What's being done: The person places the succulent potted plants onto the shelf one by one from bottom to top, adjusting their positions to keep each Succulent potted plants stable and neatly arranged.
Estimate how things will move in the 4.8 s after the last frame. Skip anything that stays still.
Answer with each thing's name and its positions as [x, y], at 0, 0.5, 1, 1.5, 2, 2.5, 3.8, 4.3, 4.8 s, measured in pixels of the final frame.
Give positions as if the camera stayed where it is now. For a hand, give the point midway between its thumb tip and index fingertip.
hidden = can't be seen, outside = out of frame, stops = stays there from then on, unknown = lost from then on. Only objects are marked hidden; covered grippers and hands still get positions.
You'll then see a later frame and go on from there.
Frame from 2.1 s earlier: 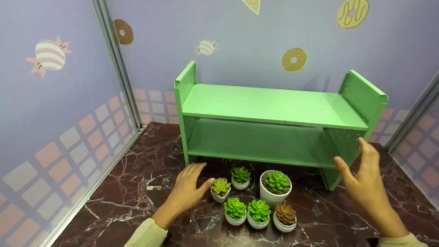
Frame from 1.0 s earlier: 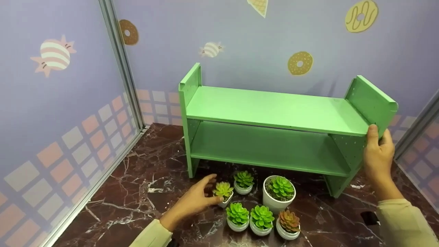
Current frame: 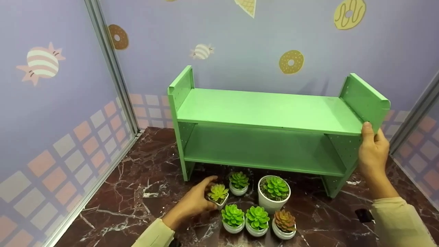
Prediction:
yellow-green succulent in square white pot: [218, 196] [216, 197] [215, 197] [215, 197] [216, 197] [216, 197] [217, 189] [219, 184] [219, 178]
left hand: [215, 188] [215, 192] [213, 193] [213, 195] [212, 197] [212, 197] [215, 188] [217, 183] [217, 176]

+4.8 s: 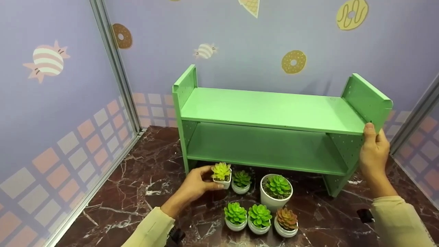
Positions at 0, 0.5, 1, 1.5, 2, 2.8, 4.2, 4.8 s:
yellow-green succulent in square white pot: [222, 176] [221, 168] [222, 163] [222, 157] [222, 153] [223, 149] [220, 147] [220, 146]
left hand: [220, 175] [220, 168] [221, 163] [220, 158] [220, 154] [220, 149] [218, 146] [218, 146]

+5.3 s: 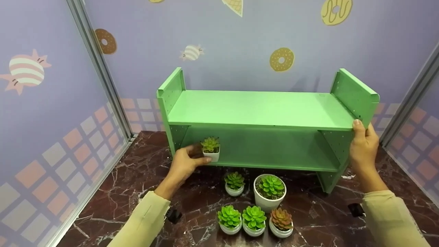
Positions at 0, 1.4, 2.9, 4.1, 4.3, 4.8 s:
left hand: [205, 149] [198, 153] [213, 183] [220, 200] [220, 203] [221, 208]

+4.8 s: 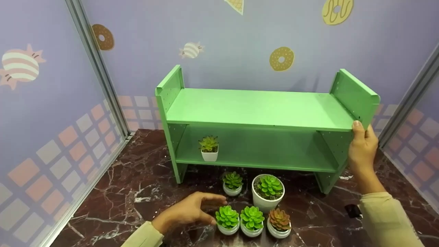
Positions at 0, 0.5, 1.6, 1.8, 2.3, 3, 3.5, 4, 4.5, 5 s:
left hand: [219, 208] [220, 213] [224, 217] [224, 217] [224, 218] [224, 219] [224, 219] [224, 217] [223, 215] [222, 212]

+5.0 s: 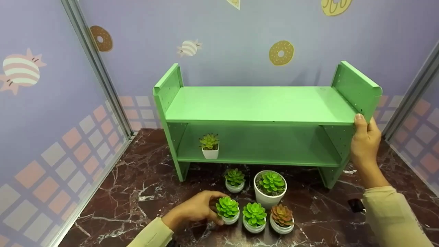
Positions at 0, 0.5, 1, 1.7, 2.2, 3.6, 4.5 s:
bright green succulent in small round white pot: [228, 210] [227, 208] [227, 203] [227, 199] [228, 196] [230, 189] [232, 184]
left hand: [224, 209] [223, 206] [224, 202] [225, 198] [224, 194] [226, 186] [228, 181]

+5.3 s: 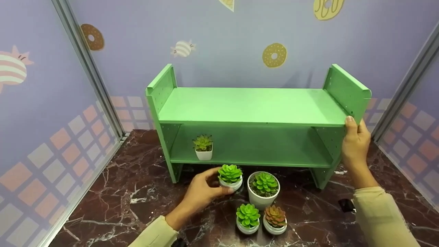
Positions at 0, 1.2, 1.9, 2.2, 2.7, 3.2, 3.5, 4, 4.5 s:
bright green succulent in small round white pot: [230, 178] [236, 168] [238, 163] [239, 161] [239, 160] [240, 158] [240, 157] [241, 155] [244, 152]
left hand: [227, 175] [232, 165] [235, 161] [235, 160] [237, 159] [238, 158] [238, 157] [239, 155] [241, 151]

